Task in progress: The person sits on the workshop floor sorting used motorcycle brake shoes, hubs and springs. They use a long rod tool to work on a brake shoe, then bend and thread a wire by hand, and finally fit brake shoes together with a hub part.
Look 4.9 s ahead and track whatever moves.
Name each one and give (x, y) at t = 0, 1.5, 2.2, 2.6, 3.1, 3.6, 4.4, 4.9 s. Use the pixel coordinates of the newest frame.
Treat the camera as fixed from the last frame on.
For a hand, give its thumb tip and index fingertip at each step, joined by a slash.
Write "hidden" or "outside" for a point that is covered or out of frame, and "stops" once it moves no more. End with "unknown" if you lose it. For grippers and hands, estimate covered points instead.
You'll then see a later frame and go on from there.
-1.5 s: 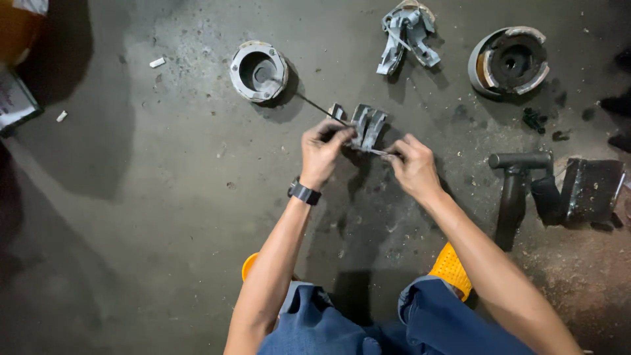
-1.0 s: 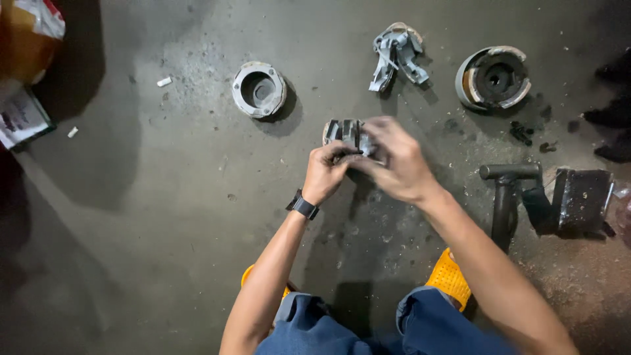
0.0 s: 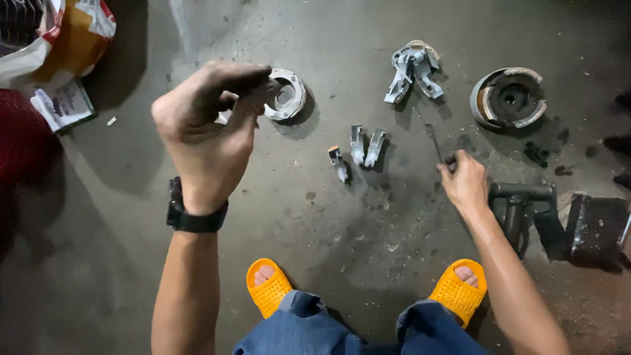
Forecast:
thin dark hooked metal rod: (436, 146) (400, 179) stops
white plastic zip tie: (225, 116) (257, 159) (257, 159) (257, 159) (313, 232) (301, 235) stops
white plastic zip tie: (402, 71) (402, 71) (402, 71) (402, 71) (402, 71) (386, 102) (364, 144) (347, 181)
curved gray brake shoe: (338, 164) (327, 167) (319, 109) (282, 83) stops
curved gray brake shoe: (357, 144) (357, 144) (331, 104) (307, 71) stops
curved gray brake shoe: (376, 148) (376, 160) (345, 102) (313, 102) stops
curved gray brake shoe with holes: (397, 85) (397, 85) (397, 85) (397, 85) (397, 85) (356, 112) (318, 142) (297, 185)
curved gray brake shoe with holes: (407, 75) (407, 75) (407, 75) (407, 75) (407, 75) (366, 101) (327, 153) (303, 210)
curved gray brake shoe with holes: (427, 76) (427, 76) (427, 76) (427, 76) (427, 76) (371, 92) (321, 130) (312, 197)
left hand: (260, 78)/(261, 67) (324, 174)/(305, 159) (333, 144)/(319, 128) (268, 156)/(253, 147) (329, 229)/(320, 218) (325, 209)/(319, 201) (331, 193)/(321, 174) (342, 181)/(343, 166)
right hand: (438, 166)/(450, 162) (390, 169)/(390, 153) (350, 149)/(355, 117) (397, 183)/(393, 171) (403, 133)/(411, 118) (382, 107)/(385, 89) (377, 143)/(376, 133) (361, 177)/(359, 172)

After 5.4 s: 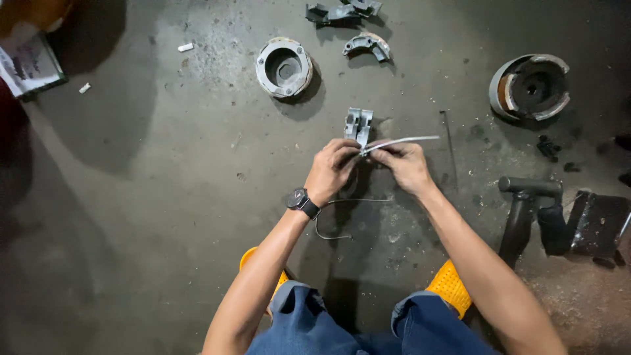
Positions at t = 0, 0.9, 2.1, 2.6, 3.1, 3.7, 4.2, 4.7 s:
thin dark hooked metal rod: (450, 148) (450, 148) (450, 148) (442, 139) (437, 141) (413, 139) (340, 132) (432, 116)
white plastic zip tie: (394, 142) (400, 133) (384, 134) (388, 133) (392, 132) (396, 131) (383, 105) (370, 90)
curved gray brake shoe with holes: (365, 126) (389, 106) (389, 99) (370, 114) (368, 122) hidden hidden hidden
curved gray brake shoe with holes: (352, 126) (371, 111) (366, 127) (361, 138) hidden hidden hidden hidden
curved gray brake shoe with holes: hidden hidden (382, 155) (368, 168) (367, 181) (363, 176) (355, 133) (350, 107)
left hand: (358, 160)/(358, 151) (357, 159)/(359, 149) (356, 162)/(359, 156) (344, 165)/(344, 153) (342, 169)/(353, 163) (370, 139)/(364, 131) (371, 132)/(363, 126) (373, 141)/(377, 126)
right hand: (375, 154)/(371, 148) (372, 156)/(370, 146) (380, 151)/(376, 139) (431, 164)/(437, 165) (424, 164)/(436, 160) (375, 187)/(366, 177) (352, 184)/(346, 176) (406, 129)/(409, 122)

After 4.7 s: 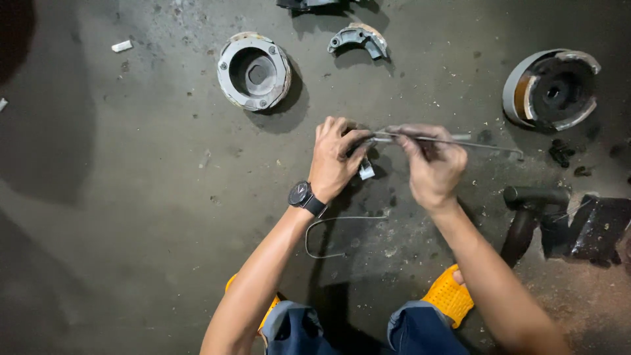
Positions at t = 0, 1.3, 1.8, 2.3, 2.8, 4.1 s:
thin dark hooked metal rod: (449, 143) (442, 145) (439, 139) (419, 152) (413, 137) (419, 142)
white plastic zip tie: (386, 138) (395, 131) (385, 131) (407, 121) (375, 127) (369, 127)
curved gray brake shoe with holes: (366, 168) (369, 164) (370, 161) (371, 159) (369, 158) (361, 155)
left hand: (366, 148)/(370, 132) (369, 147)/(372, 130) (365, 143)/(368, 127) (368, 141)/(368, 125) (367, 138)/(368, 124) (361, 133)/(363, 121)
right hand: (403, 136)/(406, 128) (405, 140)/(410, 135) (399, 135)/(402, 129) (386, 140)/(386, 133) (390, 131)/(389, 126) (387, 136)/(387, 131)

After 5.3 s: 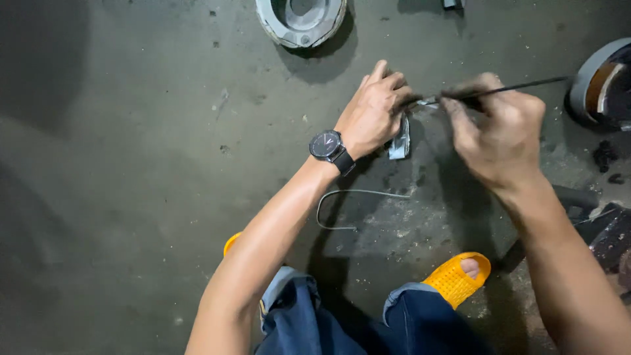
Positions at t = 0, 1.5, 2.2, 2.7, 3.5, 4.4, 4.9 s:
thin dark hooked metal rod: (498, 91) (489, 118) (455, 125) (383, 92) (342, 96) (317, 104) (402, 75)
white plastic zip tie: (424, 102) (412, 101) hidden hidden (384, 114) (380, 119) (377, 111)
curved gray brake shoe with holes: hidden hidden hidden (383, 130) hidden (359, 141) (367, 136)
curved gray brake shoe with holes: (400, 139) (393, 139) (387, 148) (397, 131) (393, 145) (385, 141) (386, 139)
left hand: (398, 109)/(412, 93) (396, 108)/(403, 94) (396, 111)/(396, 108) (383, 109)/(390, 100) (370, 115)/(375, 109) (359, 114)/(359, 109) (359, 122)/(359, 108)
right hand: (448, 97)/(457, 97) (438, 105)/(441, 100) (420, 114)/(423, 107) (417, 109)/(418, 90) (390, 119)/(396, 109) (404, 125)/(410, 124) (357, 120)/(365, 93)

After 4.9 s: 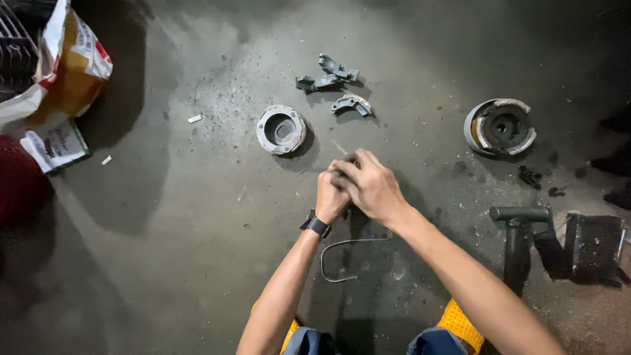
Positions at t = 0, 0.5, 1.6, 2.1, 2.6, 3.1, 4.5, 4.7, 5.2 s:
thin dark hooked metal rod: (342, 151) (418, 140) (429, 144) stops
white plastic zip tie: (365, 169) (359, 165) (419, 144) (375, 200) (319, 148) (348, 157) (290, 172) (290, 176) (281, 202)
curved gray brake shoe with holes: (359, 191) (365, 189) (355, 200) (354, 172) (344, 174) (344, 174) (344, 174) (344, 174) (332, 167)
curved gray brake shoe with holes: (377, 191) (375, 188) (364, 190) (362, 169) (359, 174) (369, 175) (369, 175) (367, 172) (382, 185)
left hand: (353, 178)/(352, 166) (354, 167)/(355, 160) (357, 129)/(360, 116) (343, 168)/(340, 162) (327, 171)/(331, 172) (342, 183)/(342, 183) (292, 193)/(291, 187) (297, 189)/(291, 184) (342, 184)/(322, 168)
right hand: (338, 180)/(341, 159) (410, 161)/(421, 161) (374, 169)/(357, 159) (386, 168)/(380, 170) (349, 190)/(347, 189) (360, 187)/(359, 184) (387, 179)/(387, 166) (378, 183)/(361, 152) (400, 173)/(389, 180)

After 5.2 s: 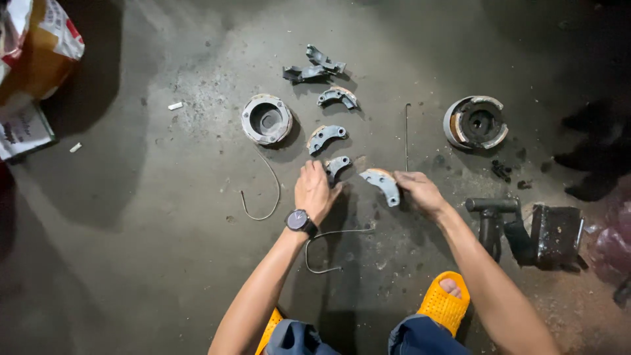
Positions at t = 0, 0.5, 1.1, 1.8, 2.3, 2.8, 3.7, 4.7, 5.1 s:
white plastic zip tie: (314, 237) (314, 237) (314, 237) (333, 230) (328, 200) (321, 162) (336, 173) (431, 158) hidden
white plastic zip tie: (276, 204) (276, 204) (276, 204) (301, 190) (266, 168) (238, 176) (333, 179) (319, 172) (328, 163)
curved gray brake shoe with holes: (335, 166) (349, 174) (390, 137) stops
curved gray brake shoe with holes: (383, 183) (389, 154) (394, 126) (400, 116) stops
left hand: (340, 185)/(320, 169) (334, 189)/(332, 167) (336, 179)/(332, 152) (302, 199)/(292, 184) (268, 179)/(278, 175) (245, 190)/(254, 182) (333, 183)/(345, 191) (319, 186)/(326, 186) (345, 176)/(353, 168)
right hand: (395, 173)/(384, 181) (385, 161)/(393, 148) (400, 134)/(407, 120) (358, 230)/(356, 222) (364, 151)/(366, 140) (324, 169)/(328, 158) (348, 182)/(338, 159) (456, 102)/(456, 93) (388, 140)/(404, 144)

